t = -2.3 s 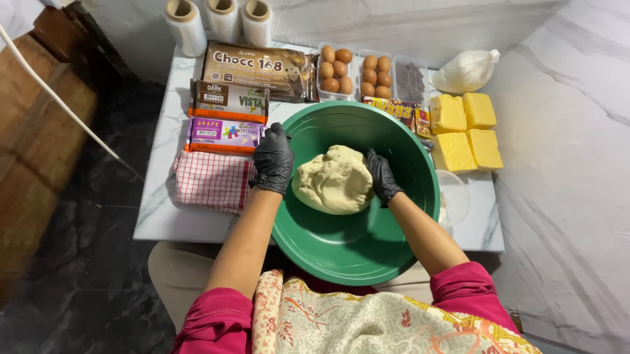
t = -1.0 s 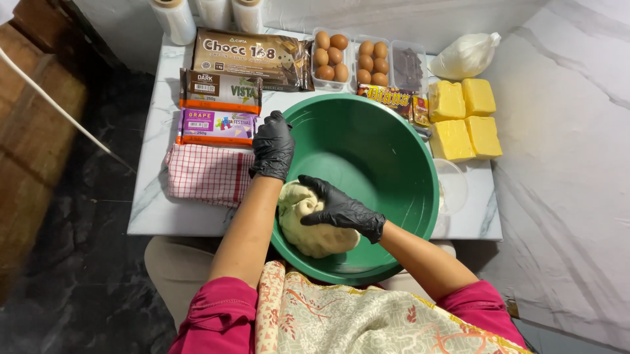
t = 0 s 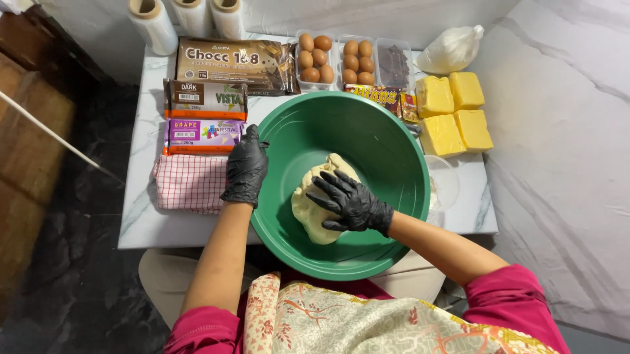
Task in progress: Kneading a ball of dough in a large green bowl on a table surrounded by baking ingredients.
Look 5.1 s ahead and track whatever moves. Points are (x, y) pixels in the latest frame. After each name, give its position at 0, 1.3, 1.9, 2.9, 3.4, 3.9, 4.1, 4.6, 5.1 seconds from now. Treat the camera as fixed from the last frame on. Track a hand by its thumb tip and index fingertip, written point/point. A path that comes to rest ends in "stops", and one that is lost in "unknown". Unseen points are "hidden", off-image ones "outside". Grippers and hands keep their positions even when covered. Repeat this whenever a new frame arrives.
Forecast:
ball of pale dough: (324, 199) (324, 191) (334, 166) (329, 194) (324, 188) (324, 187) (318, 203) (327, 208) (329, 192)
right hand: (321, 220)/(308, 192) (330, 164)/(345, 173) (293, 153)/(310, 144) (297, 195)/(304, 180) (291, 164)/(297, 158) (347, 151)/(346, 168) (343, 177)/(348, 182) (301, 231)/(289, 198) (301, 172)/(307, 154)

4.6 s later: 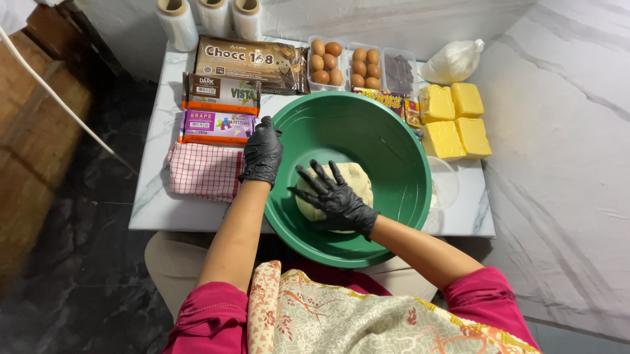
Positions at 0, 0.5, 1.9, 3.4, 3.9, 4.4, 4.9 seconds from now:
ball of pale dough: (335, 196) (335, 184) (325, 193) (352, 178) (356, 204) (343, 196) (325, 174)
right hand: (309, 217)/(299, 184) (309, 164)/(316, 147) (317, 173)/(332, 157) (368, 138)/(379, 151) (379, 231)/(388, 225) (358, 227)/(371, 198) (321, 170)/(336, 162)

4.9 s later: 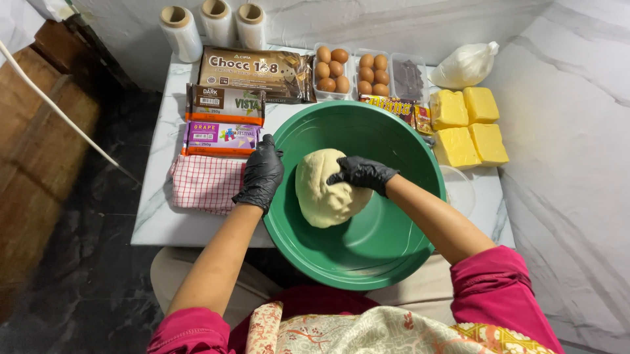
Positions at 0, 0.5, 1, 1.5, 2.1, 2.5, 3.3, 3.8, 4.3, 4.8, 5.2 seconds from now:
ball of pale dough: (331, 188) (331, 191) (330, 194) (322, 181) (324, 191) (321, 185) (321, 188) (343, 222) (350, 228) (334, 205) (336, 198)
right hand: (326, 184)/(341, 175) (337, 175)/(347, 178) (332, 199)/(344, 209) (298, 186)/(307, 192) (339, 202)/(341, 206) (324, 192)/(329, 196) (287, 166)/(299, 157) (346, 237)/(347, 221) (344, 245)/(346, 232) (308, 189)/(315, 179) (352, 192)/(358, 187)

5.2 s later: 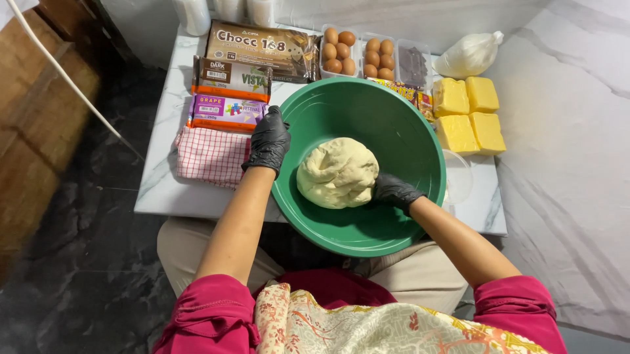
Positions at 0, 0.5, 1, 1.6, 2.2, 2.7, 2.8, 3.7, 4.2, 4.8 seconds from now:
ball of pale dough: (338, 173) (321, 158) (313, 137) (318, 143) (328, 148) (352, 136) (364, 148) (375, 175) (367, 184) (358, 184)
left hand: (283, 123)/(281, 120) (284, 127)/(278, 115) (276, 129)/(265, 124) (287, 116)/(279, 111) (289, 119)/(282, 112) (287, 117)/(281, 110) (287, 117)/(281, 110) (278, 145)/(266, 130) (275, 142)/(265, 131) (273, 141)/(265, 134)
right hand: (353, 168)/(360, 164) (322, 164)/(330, 185) (317, 107)/(339, 120) (335, 125)/(348, 144) (292, 172)/(285, 155) (338, 129)/(363, 106) (361, 134)/(388, 123) (388, 162)/(401, 160) (379, 180)/(381, 184) (370, 202)/(380, 159)

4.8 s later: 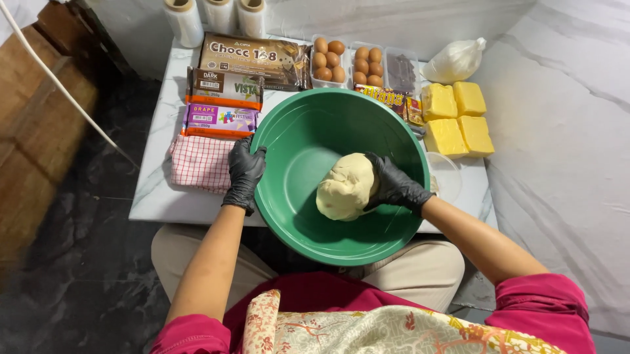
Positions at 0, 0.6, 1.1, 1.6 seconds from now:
ball of pale dough: (348, 187) (318, 204) (299, 191) (302, 157)
right hand: (360, 204)/(369, 161) (335, 225)/(321, 181) (298, 218)/(290, 161) (292, 129)/(301, 128)

